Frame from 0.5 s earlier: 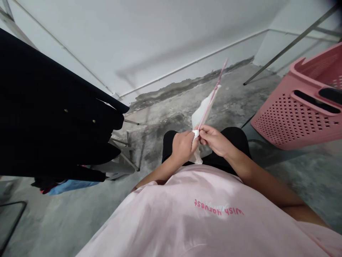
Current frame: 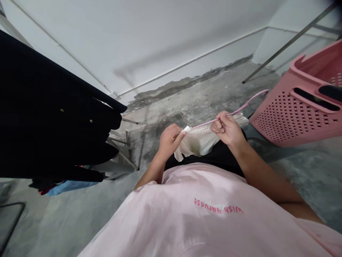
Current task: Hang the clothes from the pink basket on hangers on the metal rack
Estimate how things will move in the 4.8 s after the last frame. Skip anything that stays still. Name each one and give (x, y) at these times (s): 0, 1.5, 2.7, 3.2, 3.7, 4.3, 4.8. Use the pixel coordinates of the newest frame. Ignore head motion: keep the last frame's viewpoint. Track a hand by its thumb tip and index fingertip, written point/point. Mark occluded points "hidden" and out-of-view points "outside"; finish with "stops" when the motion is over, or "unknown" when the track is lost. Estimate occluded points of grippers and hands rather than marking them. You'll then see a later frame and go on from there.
white top: (202, 140) (203, 128) (29, 63) (27, 86) outside stops
pink hanger: (230, 116) (224, 102) hidden outside hidden hidden hidden
left hand: (186, 132)/(186, 135) (170, 127)/(169, 132) outside outside (100, 117)/(92, 113) (182, 130)/(188, 130) (200, 133)/(206, 135)
right hand: (222, 113)/(219, 119) (247, 109)/(245, 105) unknown

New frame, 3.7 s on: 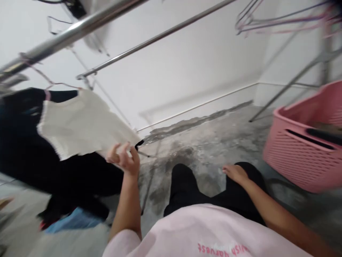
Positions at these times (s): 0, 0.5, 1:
left hand: (132, 145)/(129, 142) (192, 161)/(197, 162) (209, 165)/(215, 168)
right hand: (232, 169)/(231, 166) (250, 151)/(250, 150) (307, 154)/(305, 150)

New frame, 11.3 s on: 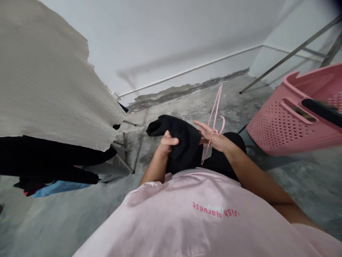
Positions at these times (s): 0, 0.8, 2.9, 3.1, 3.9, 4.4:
black garment with gold buttons: (181, 141) (198, 134) (175, 146) (190, 135) (214, 117) (193, 120)
light pink hanger: (213, 127) (277, 119) (209, 146) (224, 135) (224, 75) (223, 102)
left hand: (177, 130)/(179, 132) (144, 113)/(150, 114) (156, 136)/(171, 132) (183, 149)/(180, 149) (218, 170)/(210, 154) (155, 126)/(159, 119)
right hand: (200, 134)/(194, 122) (224, 123)/(230, 122) (204, 140)/(202, 142) (225, 117)/(226, 125) (212, 64)/(217, 78) (214, 81)/(227, 86)

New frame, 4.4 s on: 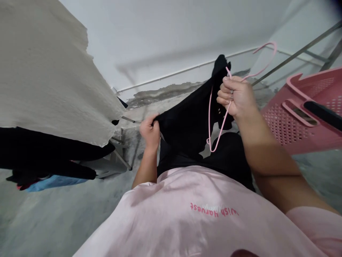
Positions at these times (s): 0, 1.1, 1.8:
black garment with gold buttons: (195, 118) (213, 123) (213, 128)
light pink hanger: (227, 100) (257, 79) (211, 104)
left hand: (156, 123)/(160, 115) (192, 142)/(192, 143) (200, 140)/(187, 142)
right hand: (220, 78)/(232, 83) (294, 33)/(258, 73) (205, 94)/(212, 102)

